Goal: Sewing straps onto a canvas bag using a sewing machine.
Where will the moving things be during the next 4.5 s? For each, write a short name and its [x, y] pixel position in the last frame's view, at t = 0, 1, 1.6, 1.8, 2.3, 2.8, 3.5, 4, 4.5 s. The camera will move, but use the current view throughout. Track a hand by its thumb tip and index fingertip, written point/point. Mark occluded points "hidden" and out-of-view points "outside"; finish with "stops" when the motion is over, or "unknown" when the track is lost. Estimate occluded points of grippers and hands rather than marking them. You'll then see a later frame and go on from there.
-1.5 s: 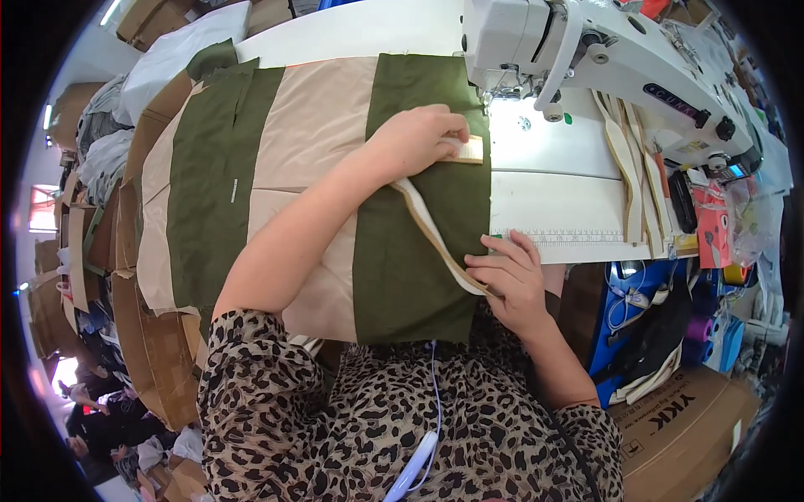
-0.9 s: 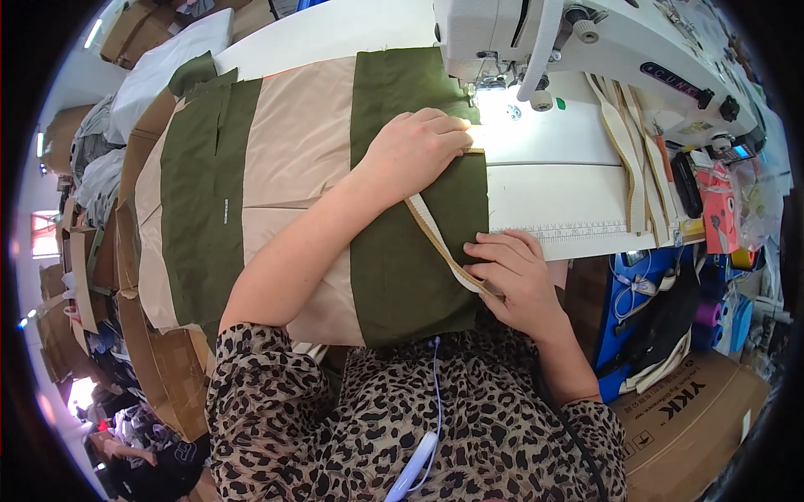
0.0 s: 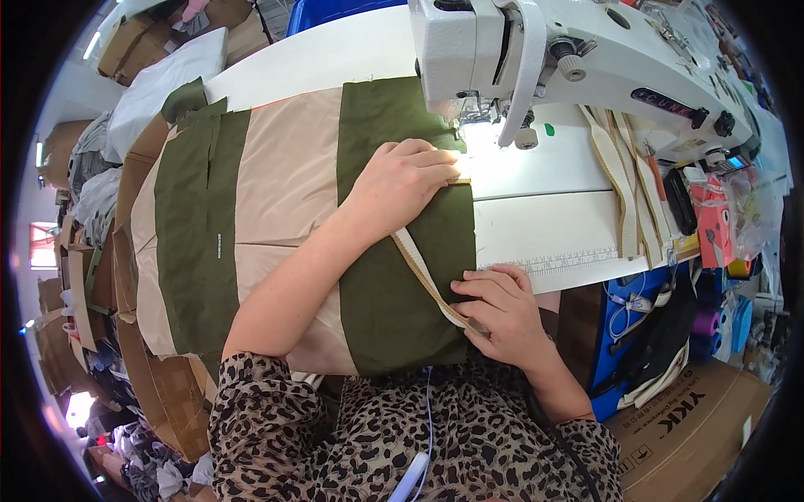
green and beige canvas bag panel: [327, 228] [325, 230] [324, 223] [325, 221] [327, 220] [324, 211] [316, 218] stops
cream strap with tan edges: [402, 238] [403, 228] [403, 215] [403, 216] [406, 208] [400, 186] [366, 183] [329, 196] [315, 197]
left hand: [442, 183]/[453, 173] [441, 171]/[447, 160] [442, 157]/[446, 148] [439, 155]/[444, 146] [436, 152]/[450, 147] [429, 131]/[446, 125] [418, 258]/[438, 252] [403, 297]/[440, 239] [434, 286]/[452, 255]
right hand: [464, 322]/[461, 310] [470, 311]/[467, 299] [474, 300]/[472, 289] [475, 299]/[477, 290] [475, 296]/[478, 286] [472, 269]/[468, 251] [525, 281]/[524, 269] [487, 266]/[480, 259] [504, 302]/[480, 287]

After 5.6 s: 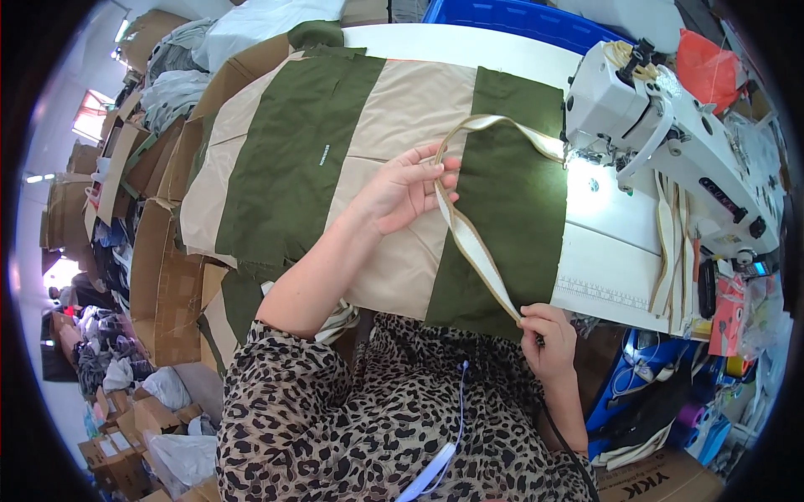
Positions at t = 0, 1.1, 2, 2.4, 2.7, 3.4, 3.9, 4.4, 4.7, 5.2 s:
green and beige canvas bag panel: [421, 182] [430, 183] [442, 185] [442, 173] [447, 148] [448, 141] [448, 135] [448, 139] [454, 127] [450, 126]
cream strap with tan edges: [440, 169] [420, 167] [434, 162] [431, 149] [438, 122] [441, 110] [442, 100] [444, 100] [449, 89] [448, 86]
left hand: [435, 162]/[446, 145] [514, 267]/[541, 256] [515, 263]/[548, 257] [514, 247]/[545, 241] [520, 210]/[548, 209] [521, 197]/[548, 199] [522, 182]/[548, 183] [523, 183]/[551, 186] [528, 161]/[555, 164] [530, 157]/[554, 158]
right hand: [522, 326]/[522, 323] [554, 319]/[541, 296] [542, 318]/[534, 296] [539, 299]/[539, 285] [545, 266]/[547, 255] [549, 260]/[549, 244] [550, 254]/[551, 230] [549, 263]/[549, 246] [554, 249]/[553, 229] [556, 245]/[555, 222]

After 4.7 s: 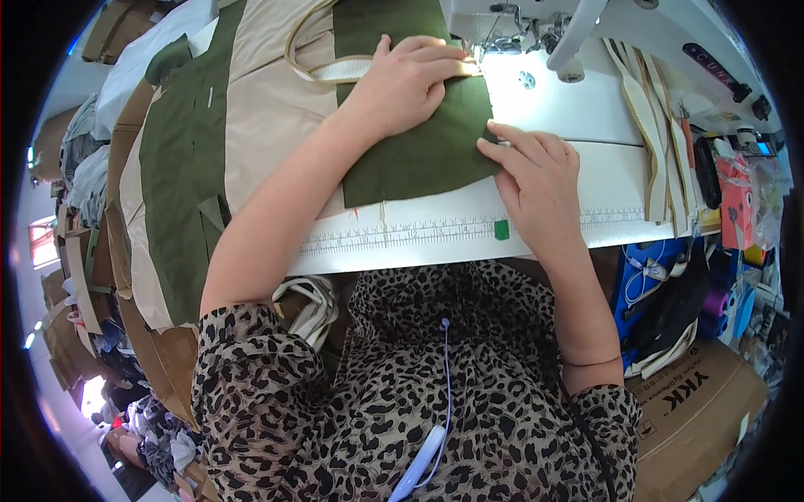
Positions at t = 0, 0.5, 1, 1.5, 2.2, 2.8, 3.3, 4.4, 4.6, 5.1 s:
green and beige canvas bag panel: [314, 85] [312, 85] [311, 83] [306, 165] [205, 301] [278, 351] [241, 366] hidden hidden hidden
cream strap with tan edges: [290, 48] [289, 44] [288, 50] [279, 168] [344, 175] [325, 268] [315, 285] hidden hidden hidden
green and beige canvas bag panel: [151, 201] [151, 201] [151, 201] [151, 201] [151, 201] [151, 201] [180, 224] [286, 175] [309, 196] [321, 184]
left hand: [431, 78]/[466, 68] [432, 72]/[464, 63] [434, 76]/[460, 62] [424, 218]/[448, 196] [180, 309]/[182, 301] [249, 386]/[244, 394] [243, 228]/[222, 217] [396, 151]/[397, 96] [391, 165]/[367, 109] [442, 161]/[439, 114]
right hand: [498, 173]/[487, 150] [499, 167]/[488, 140] [502, 171]/[491, 137] [454, 175]/[457, 118] [445, 221]/[494, 112] [365, 278]/[332, 243] [383, 277]/[361, 255] [446, 243]/[429, 228] [487, 232]/[477, 222] [631, 179]/[636, 173]

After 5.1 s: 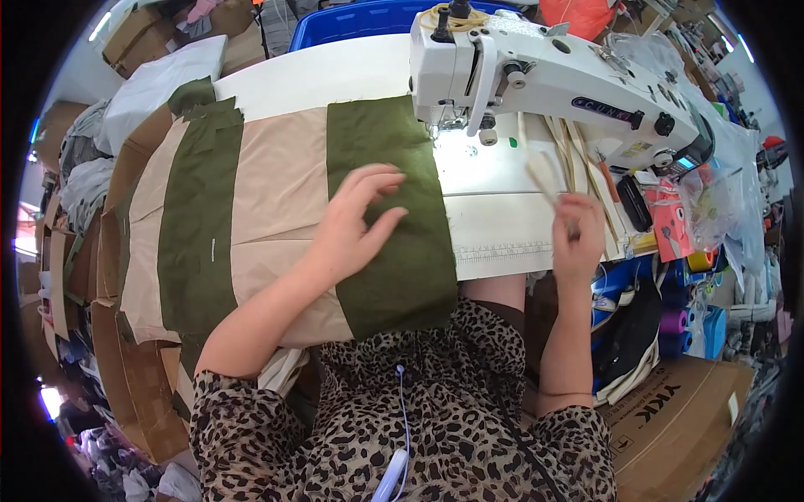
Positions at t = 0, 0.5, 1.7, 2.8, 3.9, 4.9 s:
green and beige canvas bag panel: [314, 223] [314, 223] [314, 223] [316, 223] [314, 221] [316, 206]
cream strap with tan edges: [548, 186] [429, 274] [346, 220] [342, 239] [343, 238] [351, 227]
left hand: [404, 213]/[403, 178] [487, 223]/[478, 211] [398, 168]/[408, 174] [411, 187]/[421, 179] [409, 186]/[422, 177] [412, 168]/[425, 161]
right hand: [556, 218]/[558, 211] [411, 418]/[401, 414] [456, 290]/[440, 270] [446, 295]/[437, 277] [447, 296]/[437, 278] [450, 286]/[439, 259]

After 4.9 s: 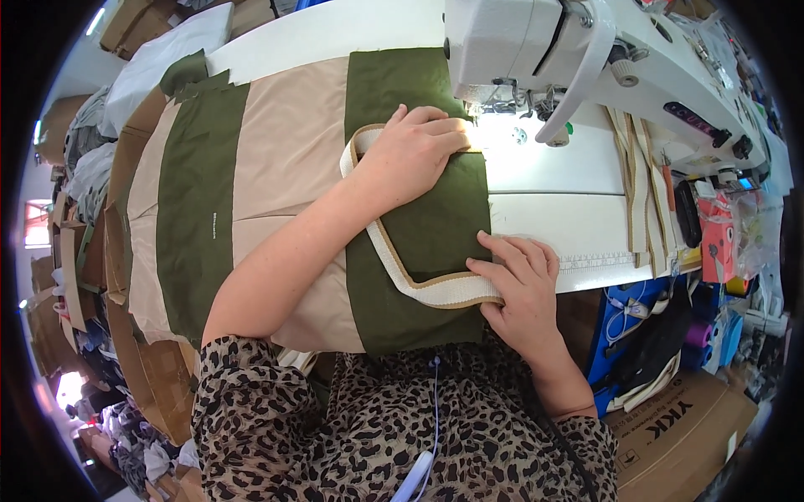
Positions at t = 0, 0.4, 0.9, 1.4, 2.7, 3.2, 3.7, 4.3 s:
green and beige canvas bag panel: [327, 207] [327, 209] [327, 201] [332, 199] [330, 200] [331, 200] [319, 174] [319, 155]
cream strap with tan edges: [372, 223] [373, 222] [374, 202] [380, 200] [318, 180] [324, 169] [307, 142] [307, 121]
left hand: [446, 150]/[462, 142] [442, 148]/[461, 140] [443, 126]/[466, 121] [425, 159]/[455, 144] [457, 252]/[485, 235] [457, 249]/[487, 235] [437, 203]/[464, 192] [440, 181]/[462, 168]
right hand: [485, 293]/[476, 265] [486, 292]/[479, 265] [488, 268]/[478, 239] [497, 266]/[483, 233] [523, 296]/[499, 274] [506, 300]/[496, 280] [482, 278]/[479, 246] [485, 258]/[477, 224]

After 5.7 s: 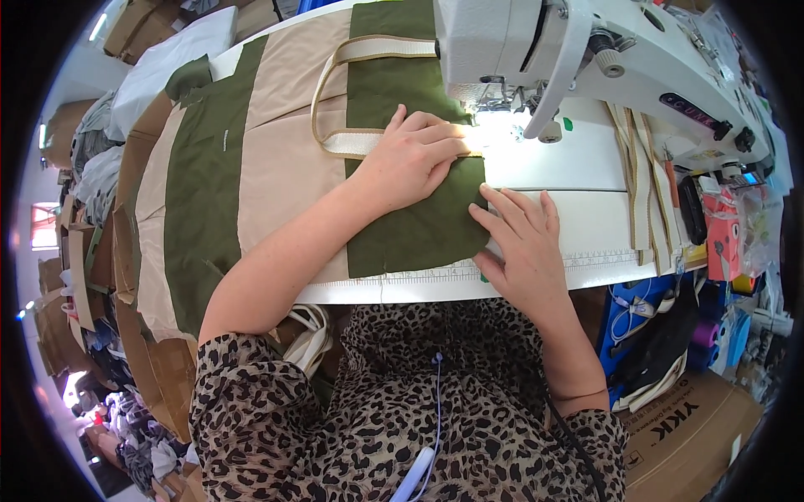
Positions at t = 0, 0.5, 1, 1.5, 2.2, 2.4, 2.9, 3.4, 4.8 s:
green and beige canvas bag panel: [327, 136] [319, 144] [323, 140] [322, 130] [280, 230] [279, 251] [201, 321] [255, 392] [210, 417]
cream strap with tan edges: [318, 98] [310, 95] [313, 92] [314, 78] [273, 216] [287, 237] [335, 231] [278, 332] [245, 403]
green and beige canvas bag panel: [170, 207] [170, 207] [170, 207] [170, 207] [170, 207] [170, 207] [170, 207] [170, 207] [260, 242]
left hand: [446, 159]/[461, 149] [446, 146]/[458, 137] [440, 137]/[461, 129] [437, 121]/[457, 114] [415, 289]/[430, 287] [264, 238]/[233, 220] [176, 292]/[176, 280] [227, 419]/[227, 425] [370, 235]/[360, 222]
right hand: [478, 256]/[477, 211] [478, 252]/[475, 204] [478, 252]/[479, 213] [469, 244]/[479, 197] [447, 244]/[444, 206] [348, 296]/[320, 244] [379, 295]/[376, 213] [323, 352]/[293, 319] outside

